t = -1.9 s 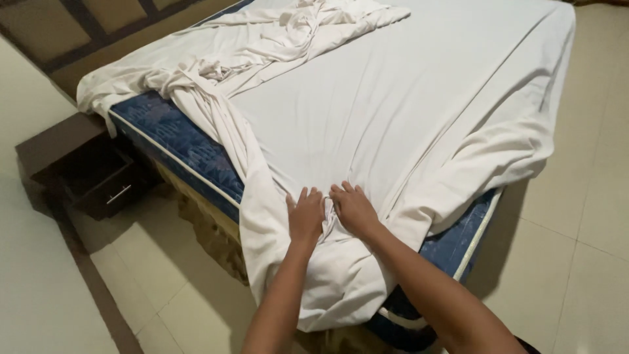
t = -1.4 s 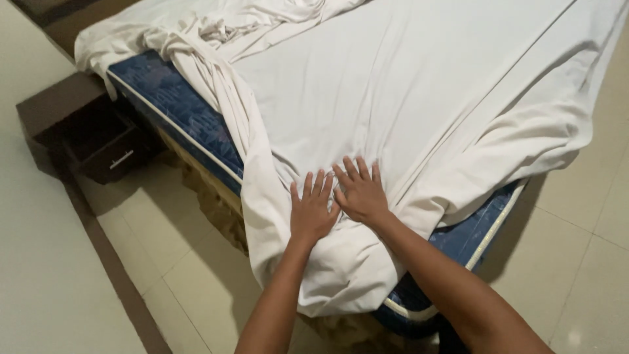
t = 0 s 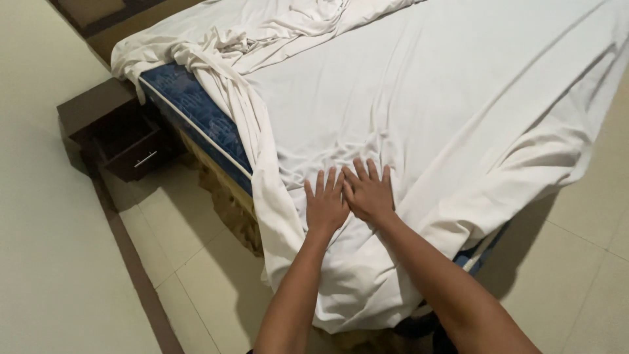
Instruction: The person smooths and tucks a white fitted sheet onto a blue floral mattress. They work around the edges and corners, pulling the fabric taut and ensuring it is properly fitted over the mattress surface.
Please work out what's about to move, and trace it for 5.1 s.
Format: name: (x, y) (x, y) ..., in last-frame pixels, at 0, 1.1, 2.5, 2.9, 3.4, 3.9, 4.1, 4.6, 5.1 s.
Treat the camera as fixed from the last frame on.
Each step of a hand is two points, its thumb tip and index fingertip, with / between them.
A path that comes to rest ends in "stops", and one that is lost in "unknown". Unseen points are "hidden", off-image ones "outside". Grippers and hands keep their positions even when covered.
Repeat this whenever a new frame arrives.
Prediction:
white fitted sheet: (413, 123) (414, 121) (418, 137) (420, 142) (408, 143) (416, 138) (414, 135) (410, 134) (409, 137)
left hand: (346, 194)/(340, 173) (350, 199)/(342, 172) (372, 244)/(376, 221) (368, 244)/(362, 212) (342, 215)/(341, 200) (337, 211)/(332, 189) (346, 201)/(336, 171) (338, 199)/(335, 183) (333, 179)/(326, 160)
right hand: (346, 186)/(346, 166) (346, 187)/(347, 166) (391, 233)/(379, 212) (380, 249)/(370, 216) (353, 214)/(352, 196) (355, 201)/(350, 172) (354, 211)/(357, 167) (357, 199)/(354, 188) (347, 183)/(353, 161)

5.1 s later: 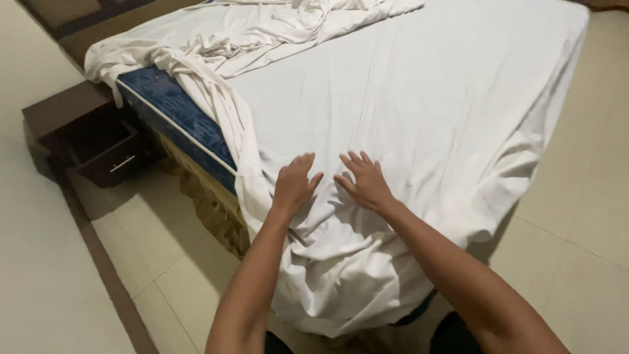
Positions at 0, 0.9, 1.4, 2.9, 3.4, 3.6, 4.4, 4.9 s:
white fitted sheet: (393, 133) (387, 124) (387, 128) (389, 90) stops
left hand: (321, 176)/(314, 157) (310, 172)/(304, 159) (310, 182)/(301, 166) (330, 177)/(325, 162) (282, 188)/(276, 150) (259, 180)/(259, 143) (178, 133)/(178, 122) (162, 131)/(166, 124)
right hand: (336, 179)/(341, 157) (316, 180)/(318, 163) (314, 193)/(316, 170) (330, 184)/(329, 163) (286, 198)/(288, 154) (261, 193)/(267, 143) (163, 143)/(178, 101) (158, 132)/(174, 109)

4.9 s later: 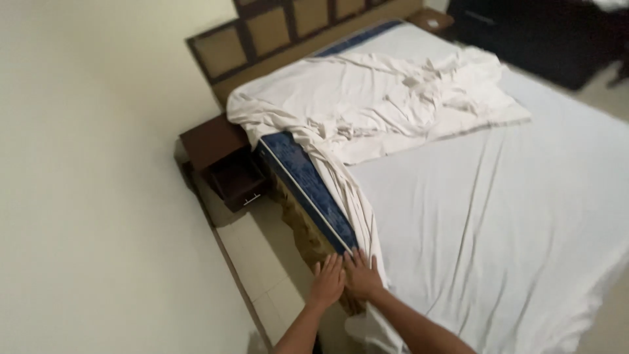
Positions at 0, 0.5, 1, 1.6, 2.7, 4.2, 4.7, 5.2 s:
white fitted sheet: (482, 202) (482, 202) (482, 202) (435, 239) (411, 232) (405, 244) stops
left hand: (343, 271)/(339, 256) (343, 245)/(348, 231) (355, 237)/(370, 221) (358, 232)/(372, 222) (343, 241)/(351, 225) (347, 235)/(356, 222) (353, 227)/(363, 217) (349, 227)/(359, 220)
right hand: (342, 273)/(347, 249) (339, 249)/(356, 230) (362, 240)/(382, 224) (358, 241)/(374, 225) (350, 246)/(359, 229) (354, 241)/(363, 231) (358, 233)/(366, 219) (358, 238)/(362, 224)

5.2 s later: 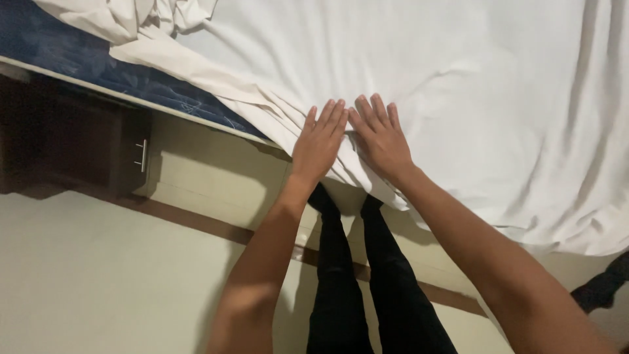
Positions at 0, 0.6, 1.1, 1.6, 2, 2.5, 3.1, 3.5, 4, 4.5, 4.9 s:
white fitted sheet: (432, 88) (440, 96) (442, 92) (426, 97) (415, 97) (411, 89) (401, 88) (382, 76) (371, 68) (382, 46) (372, 62)
left hand: (333, 135)/(344, 110) (359, 144)/(356, 108) (350, 161)/(351, 139) (346, 178)/(343, 152) (338, 140)/(328, 95) (320, 127)/(329, 108) (316, 139)/(310, 113) (284, 112)/(254, 69) (270, 93)/(260, 73) (276, 111)/(265, 95) (267, 137)/(259, 116)
right hand: (359, 142)/(353, 112) (361, 150)/(364, 112) (374, 167)/(363, 142) (364, 172)/(362, 146) (338, 134)/(340, 94) (351, 126)/(340, 103) (332, 136)/(334, 105) (277, 107)/(277, 64) (281, 98)/(274, 75) (287, 103)/(275, 85) (309, 140)/(295, 112)

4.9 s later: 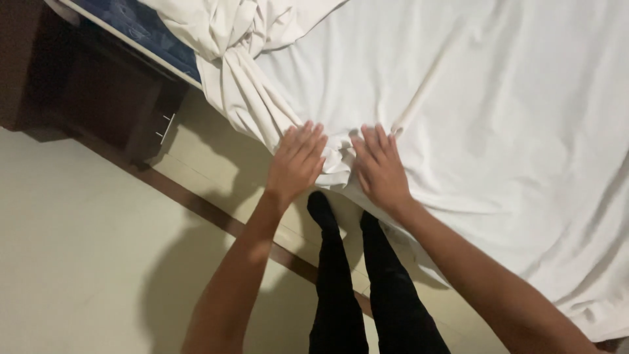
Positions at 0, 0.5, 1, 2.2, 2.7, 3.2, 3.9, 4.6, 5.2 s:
white fitted sheet: (457, 123) (452, 134) (462, 132) (487, 122) (483, 131) (480, 120) (617, 41) stops
left hand: (321, 157)/(320, 135) (341, 157)/(352, 128) (320, 191)/(336, 170) (404, 188)/(398, 165) (417, 214)/(420, 201) (425, 223)/(415, 198) (389, 332)/(371, 295) (320, 338)/(296, 299) (271, 265)/(244, 231)
right hand: (358, 169)/(354, 140) (350, 166)/(355, 133) (348, 199)/(338, 184) (407, 186)/(406, 163) (431, 212)/(424, 195) (423, 211)/(421, 183) (423, 292)/(435, 250) (352, 315)/(365, 266) (301, 241)/(305, 191)

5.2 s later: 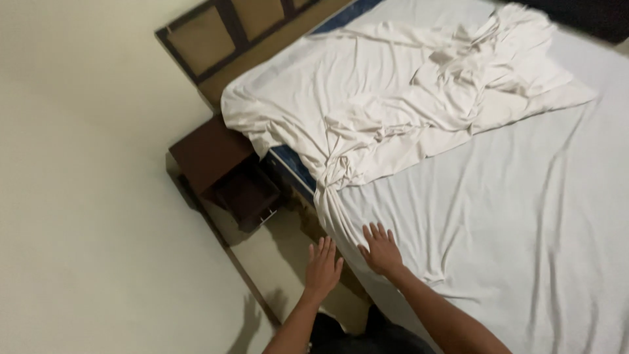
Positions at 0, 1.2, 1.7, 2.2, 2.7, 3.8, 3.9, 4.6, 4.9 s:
white fitted sheet: (511, 216) (511, 216) (413, 191) (395, 171) (394, 170) (395, 178) (396, 176) (381, 188) (367, 176)
crumpled cream sheet: (398, 98) (398, 98) (338, 119) (333, 117) (331, 129) (328, 146) (328, 146) (328, 146) (318, 149)
left hand: (341, 259)/(332, 242) (332, 190)/(329, 171) (334, 180)/(336, 167) (335, 149)/(338, 138) (345, 137)/(345, 122) (333, 181)/(337, 172) (328, 184)/(332, 175) (316, 196)/(319, 186) (317, 171)/(317, 149)
right hand: (360, 246)/(365, 226) (339, 195)/(348, 174) (336, 185)/(340, 168) (342, 153)/(339, 136) (349, 140)/(357, 122) (337, 181)/(341, 173) (332, 183)/(335, 176) (324, 198)/(327, 188) (322, 176)/(326, 157)

